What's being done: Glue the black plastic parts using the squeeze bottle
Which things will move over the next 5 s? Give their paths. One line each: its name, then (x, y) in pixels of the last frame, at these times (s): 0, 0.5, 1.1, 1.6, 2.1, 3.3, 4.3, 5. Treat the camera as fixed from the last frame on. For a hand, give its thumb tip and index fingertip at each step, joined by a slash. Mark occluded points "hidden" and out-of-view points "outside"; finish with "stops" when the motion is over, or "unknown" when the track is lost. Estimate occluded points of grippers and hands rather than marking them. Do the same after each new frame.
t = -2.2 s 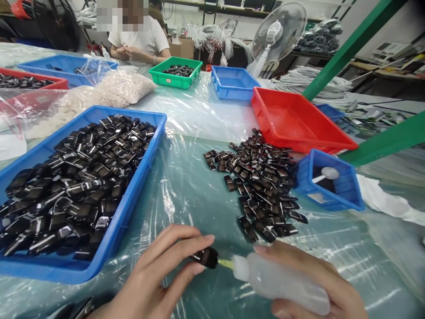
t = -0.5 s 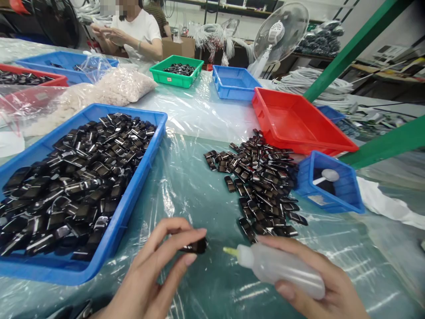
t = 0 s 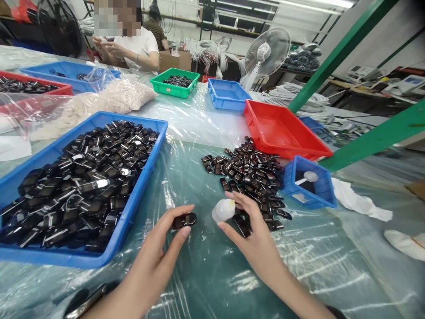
translucent squeeze bottle with yellow nozzle: (223, 211) (222, 211) (222, 211) (222, 211) (238, 209) (255, 224) (248, 230) (257, 242)
small glossy black plastic part: (184, 221) (192, 233) (202, 253) (213, 274) hidden hidden hidden (203, 235)
left hand: (187, 225)/(193, 208) (192, 239)/(204, 223) (200, 257)/(218, 246) (192, 275)/(218, 263) (199, 205)/(197, 195) (215, 238)/(212, 236) (216, 238)/(207, 239) (200, 235)/(219, 233)
right hand: (224, 218)/(231, 197) (210, 237)/(206, 247) (218, 249)/(219, 250) (219, 268)/(225, 259) (229, 213)/(233, 202) (245, 229)/(251, 213) (239, 236)/(246, 219) (246, 242)/(240, 220)

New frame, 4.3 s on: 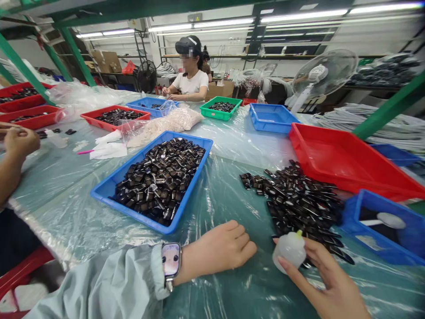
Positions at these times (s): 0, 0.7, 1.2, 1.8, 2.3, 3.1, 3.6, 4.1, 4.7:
translucent squeeze bottle with yellow nozzle: (290, 252) (299, 261) (308, 279) (306, 281) (304, 277) (299, 274) (298, 270) (298, 271) (301, 279)
small glossy black plastic part: hidden (243, 237) (236, 231) (237, 243) (239, 250) (237, 253) stops
left hand: (252, 250)/(243, 249) (240, 235)/(258, 240) (246, 239)/(245, 231) (248, 254)/(251, 244) (253, 263)/(255, 252) (251, 266)/(248, 254) (252, 266)/(252, 253) stops
right hand: (279, 256)/(287, 242) (286, 261)/(280, 238) (289, 278)/(292, 255) (286, 285)/(284, 254) (289, 298)/(283, 253) (294, 290)/(282, 252) (294, 290)/(282, 253) (293, 291)/(283, 252) (285, 299)/(279, 256)

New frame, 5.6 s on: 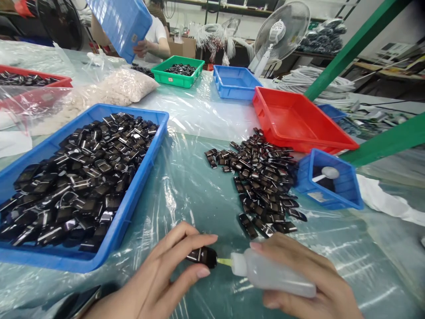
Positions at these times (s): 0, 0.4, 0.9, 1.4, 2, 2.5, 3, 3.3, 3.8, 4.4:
translucent squeeze bottle with yellow nozzle: (274, 273) (274, 272) (278, 265) (228, 208) (229, 208) (229, 208) (229, 208) (229, 208) (230, 208) (296, 217)
small glossy black plastic part: (202, 257) (202, 260) (194, 244) (186, 231) (182, 237) (187, 240) (203, 270) (206, 288) hidden hidden
left hand: (203, 261)/(220, 235) (205, 267)/(220, 245) (194, 247)/(210, 234) (187, 230)/(200, 226) (184, 239)/(198, 231) (188, 243)/(201, 234) (198, 276)/(215, 257) (202, 304)/(224, 279) (193, 231)/(203, 219) (260, 225)/(252, 221)
right hand: (256, 292)/(249, 246) (263, 292)/(252, 250) (261, 273)/(257, 239) (229, 213)/(231, 197) (217, 250)/(201, 238) (219, 253)/(208, 262) (217, 278)/(221, 275) (215, 294)/(217, 269) (233, 219)/(238, 195) (305, 219)/(293, 198)

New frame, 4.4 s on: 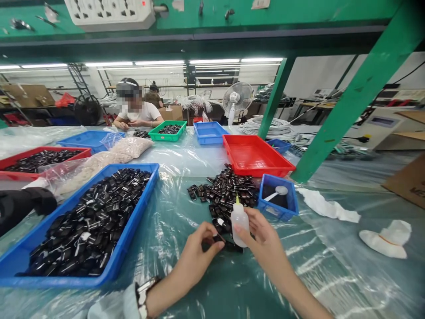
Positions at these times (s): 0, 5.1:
translucent squeeze bottle with yellow nozzle: (240, 225) (221, 261)
small glossy black plastic part: (214, 241) (182, 268)
left hand: (223, 238)/(220, 237) (184, 273)/(194, 258)
right hand: (234, 222)/(235, 212) (216, 284)/(217, 257)

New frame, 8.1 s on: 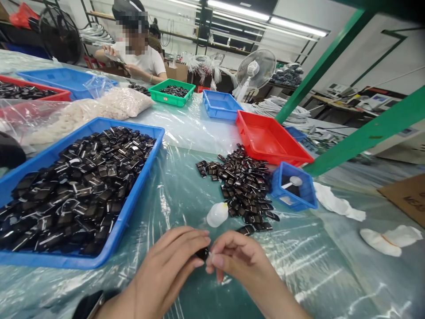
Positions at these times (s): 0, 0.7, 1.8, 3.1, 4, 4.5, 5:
translucent squeeze bottle with yellow nozzle: (217, 214) (217, 214) (279, 217) (278, 250) (256, 245) (253, 252) (253, 257)
small glossy black plastic part: (202, 253) (208, 267) hidden hidden hidden hidden hidden
small glossy black plastic part: hidden hidden hidden (204, 211) (188, 236) (191, 241) (194, 246)
loose pile of black plastic parts: (242, 183) (242, 183) (251, 179) (231, 191) stops
left hand: (199, 257)/(211, 242) (190, 271)/(213, 253) (232, 186)/(233, 174) (216, 209)/(212, 212) (201, 232)/(199, 257) (199, 244)/(198, 262) (197, 254)/(209, 241)
right hand: (210, 255)/(214, 258) (209, 266)/(216, 263) (277, 208)/(267, 197) (270, 237)/(251, 223) (246, 249)/(244, 228) (250, 255)/(246, 236) unknown

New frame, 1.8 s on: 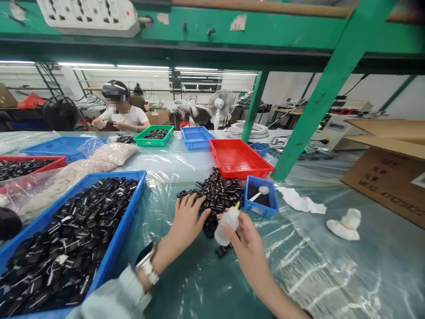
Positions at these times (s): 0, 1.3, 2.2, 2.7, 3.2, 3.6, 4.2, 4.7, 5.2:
translucent squeeze bottle with yellow nozzle: (226, 227) (228, 256) (213, 256) (207, 262) (208, 267) (209, 271) (211, 274) (213, 275) (205, 269)
small glossy black plastic part: hidden (182, 238) (165, 266) (165, 269) (166, 272) (171, 280) (171, 284) stops
loose pile of black plastic parts: (216, 199) (204, 214) stops
left hand: (205, 209)/(204, 198) (190, 234)/(191, 239) (174, 258)/(176, 284) (173, 270)/(174, 289) (168, 278)/(177, 264) (174, 284)/(182, 270) (174, 289)/(183, 274) (175, 289)/(183, 273) (176, 289)/(181, 278)
right hand: (224, 220)/(224, 213) (222, 246)/(215, 239) (212, 264)/(209, 245) (209, 267)/(209, 252) unknown

